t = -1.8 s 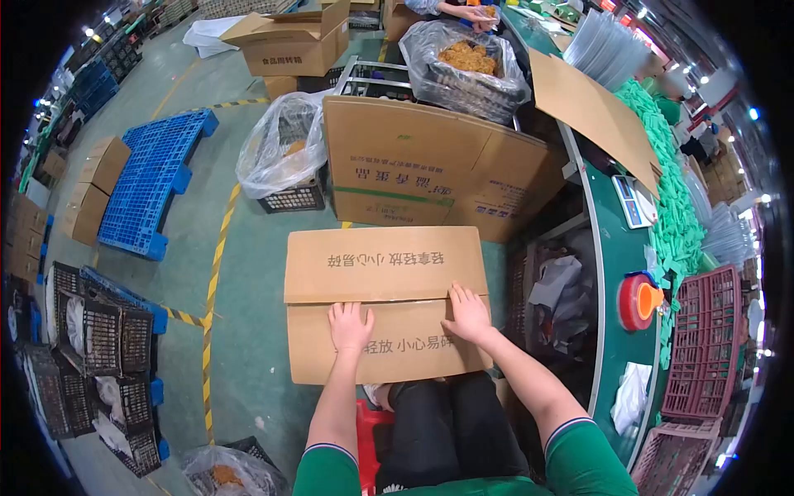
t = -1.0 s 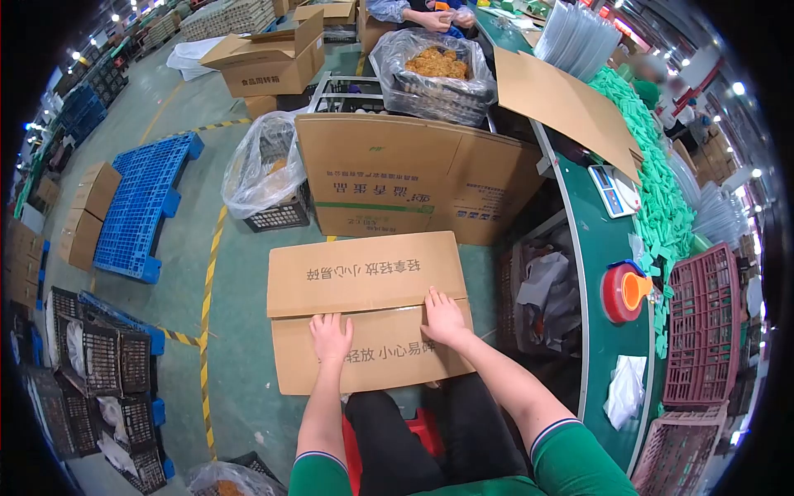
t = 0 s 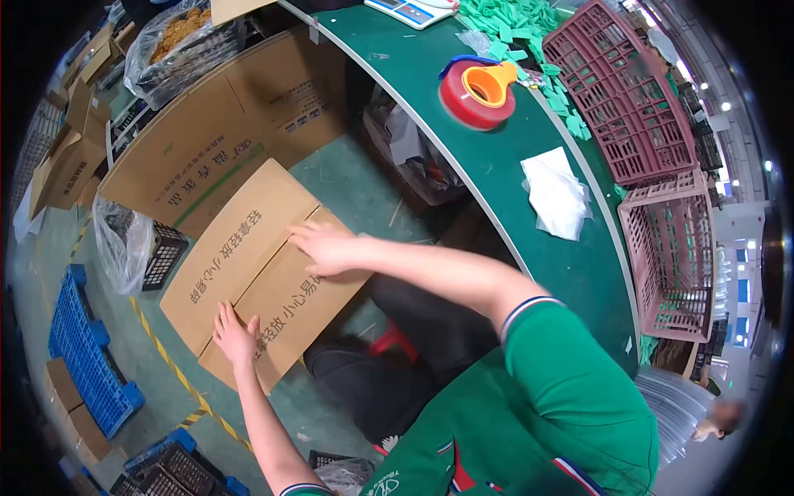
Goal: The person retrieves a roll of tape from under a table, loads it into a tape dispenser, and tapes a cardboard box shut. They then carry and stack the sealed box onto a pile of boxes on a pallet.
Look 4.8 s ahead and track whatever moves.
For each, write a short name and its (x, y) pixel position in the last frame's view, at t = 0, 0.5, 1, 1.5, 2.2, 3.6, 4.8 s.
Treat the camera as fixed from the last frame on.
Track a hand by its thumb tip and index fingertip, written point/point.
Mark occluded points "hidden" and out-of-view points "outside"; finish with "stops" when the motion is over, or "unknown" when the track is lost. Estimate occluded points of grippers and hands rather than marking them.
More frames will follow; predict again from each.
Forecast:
cardboard packing box with black Chinese lettering: (267, 273) (268, 272) (270, 272) (262, 281) (258, 292) stops
orange and blue tape dispenser: (485, 82) (476, 77) (473, 112) (475, 86) (240, 269) (408, 350) (478, 332)
red tape roll: (475, 97) (469, 100) (503, 135) (468, 113) (261, 274) (415, 381) (483, 383)
left hand: (254, 321)/(225, 304) (254, 321)/(224, 304) (254, 321)/(224, 304) (255, 318)/(227, 303) (256, 316)/(226, 303) (397, 389)/(383, 362) (494, 409)/(496, 389)
right hand: (312, 265)/(294, 240) (452, 71)/(465, 53) (463, 141)/(481, 112) (510, 82)/(484, 80) (234, 257)/(243, 263) (440, 338)/(410, 344) (497, 356)/(491, 320)

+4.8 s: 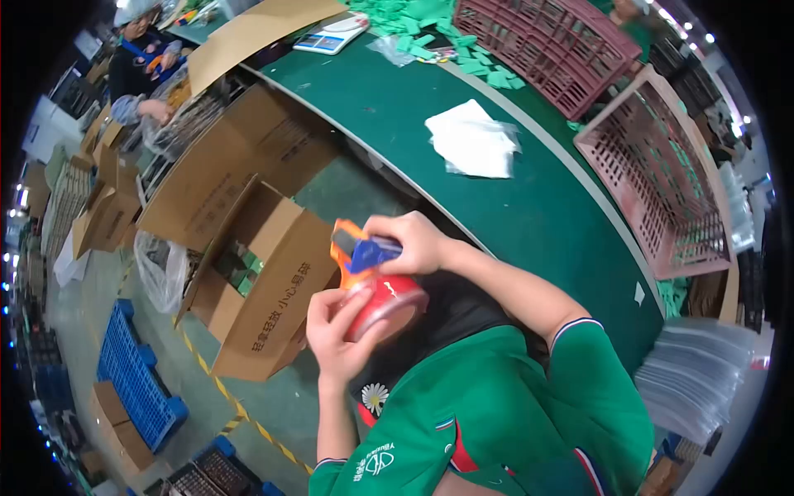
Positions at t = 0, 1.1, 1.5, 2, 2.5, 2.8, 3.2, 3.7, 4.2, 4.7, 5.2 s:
orange and blue tape dispenser: (360, 253) (405, 95) stops
red tape roll: (386, 308) (345, 328) (332, 301) (342, 253) (363, 246) (368, 284) (382, 275) (394, 272) (380, 274) (360, 243) (333, 60)
left hand: (386, 326)/(367, 296) (347, 328)/(322, 306) (332, 320)/(316, 305) (312, 302)/(312, 291) (360, 296)/(367, 283) (377, 319)/(378, 288) (454, 347)/(435, 304) (341, 323)/(333, 313) (379, 291)/(372, 285) (296, 324)/(288, 312) (270, 281)/(262, 278)
right hand: (375, 270)/(369, 241) (347, 302)/(357, 303) (352, 328)/(350, 296) (360, 302)/(365, 280) (377, 291)/(381, 260) (396, 283)/(381, 259) (395, 265)/(393, 262) (401, 249)/(390, 240) (378, 274)/(386, 270) (357, 227)/(364, 232) (328, 78)/(333, 62)

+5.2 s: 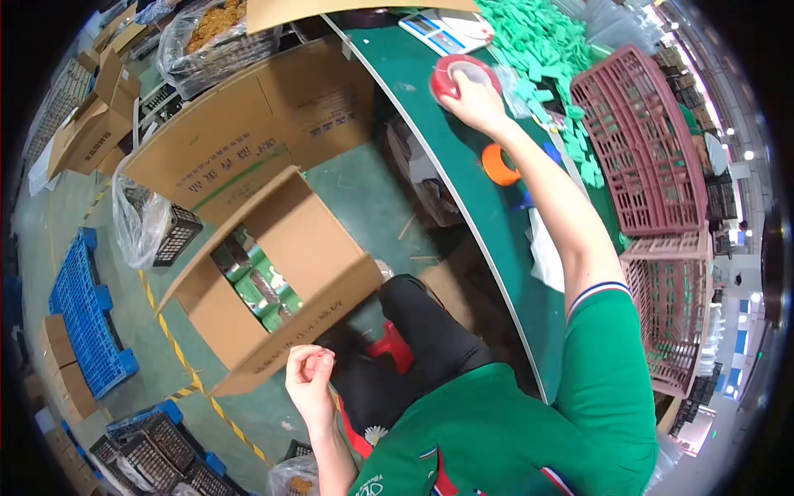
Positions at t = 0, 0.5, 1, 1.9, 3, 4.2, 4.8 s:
left hand: (328, 356)/(317, 349) (191, 386)/(180, 368) (116, 465)/(105, 446) outside outside outside outside
right hand: (444, 97)/(453, 77) (163, 350)/(198, 370) (109, 439)/(122, 449) outside outside outside outside

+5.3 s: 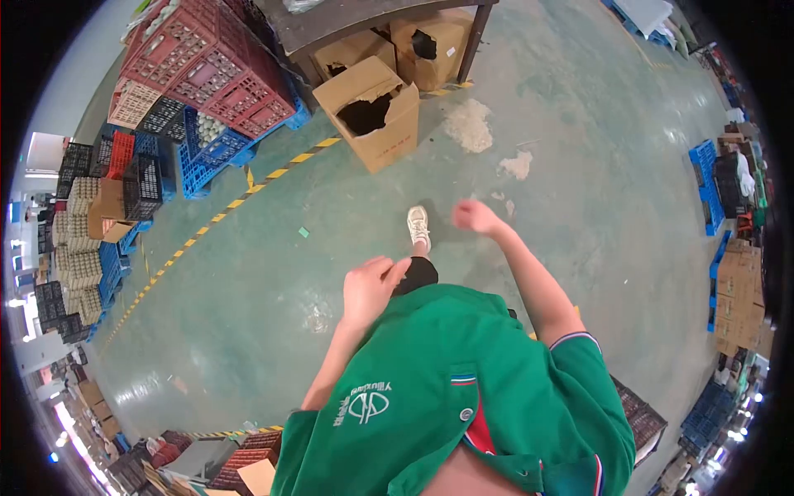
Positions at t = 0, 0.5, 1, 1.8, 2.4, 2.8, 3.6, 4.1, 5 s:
torn cardboard box with black lettering and dangling flap: (352, 53) (352, 53) (352, 53) (352, 53) (352, 53) (352, 53) (351, 65) (357, 83) (355, 80)
left hand: (399, 268)/(393, 269) (457, 83)/(461, 76) (459, 59)/(458, 62) (404, 56)/(406, 54) (382, 61)/(380, 60) (384, 82)/(381, 81) (387, 123)/(387, 124) (392, 118)/(392, 117) (396, 111)/(394, 108)
right hand: (456, 211)/(458, 218) (542, 274)/(545, 276) (512, 73)/(511, 78) (506, 129)/(509, 134) (471, 106)/(473, 109) (431, 73)/(433, 76) (368, 76)/(368, 76) (374, 63)/(372, 64) (396, 88)/(399, 87)

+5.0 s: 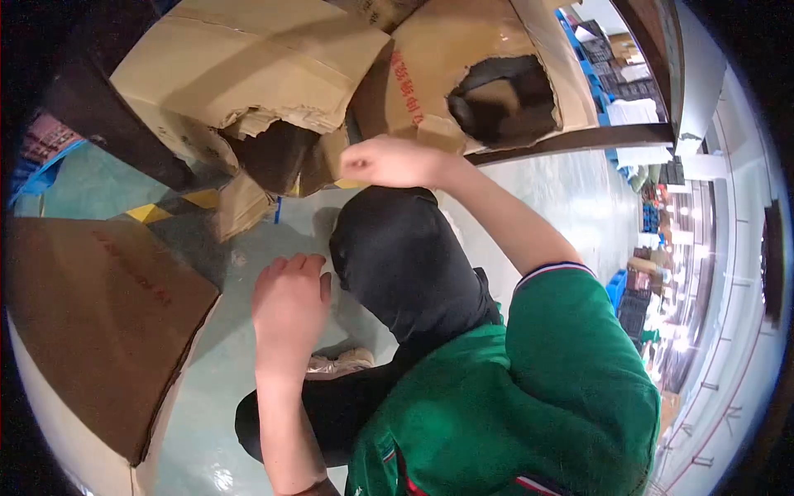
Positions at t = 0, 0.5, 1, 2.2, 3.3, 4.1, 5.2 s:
cardboard box with red lettering and a hole: (471, 81) (464, 85) (462, 86) (452, 89) (412, 133) stops
cardboard box with black calligraphy on its flaps: (378, 10) (378, 10) (378, 10) (378, 10) outside outside hidden
left hand: (323, 281)/(319, 265) (319, 284)/(317, 270) (306, 287)/(307, 276) (331, 286)/(329, 265) (310, 299)/(302, 276) (290, 240)/(281, 231) outside
right hand: (349, 177)/(357, 174) (455, 129)/(464, 117) (425, 136)/(445, 119) (413, 131)/(441, 106) outside outside (546, 389)/(516, 373)

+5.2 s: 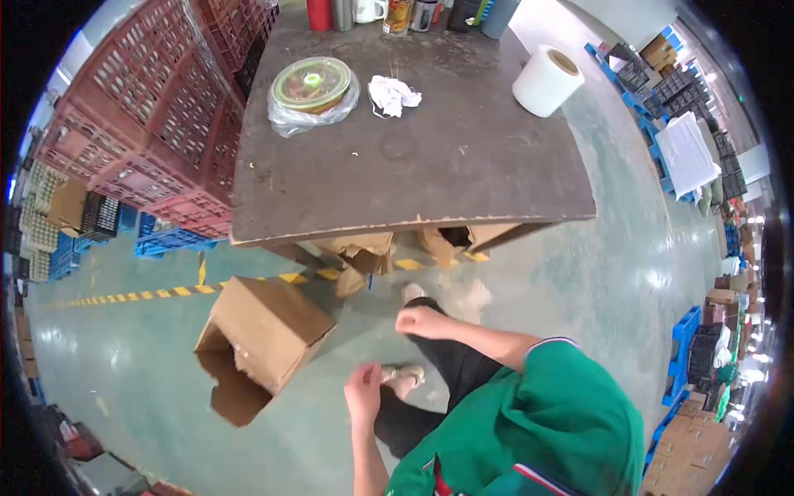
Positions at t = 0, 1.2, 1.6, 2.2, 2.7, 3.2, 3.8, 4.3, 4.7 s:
cardboard box with black calligraphy on its flaps: hidden hidden (464, 130) (464, 130) (464, 130) (475, 142) (487, 144) (480, 141) (461, 122)
left hand: (376, 370)/(376, 368) (640, 308)/(630, 287) (665, 206)/(658, 201) (628, 175)/(620, 174) (537, 120)/(526, 124) (500, 142)/(495, 150) (508, 125)/(500, 129) (507, 130)/(501, 136) (511, 112)/(506, 117)
right hand: (399, 329)/(400, 328) (638, 287)/(637, 287) (651, 293)/(648, 297) (639, 152)/(640, 156) (628, 166)/(628, 168) (587, 78)/(585, 79) (548, 68)/(545, 69) (504, 93)/(496, 91) (486, 93)/(477, 89)

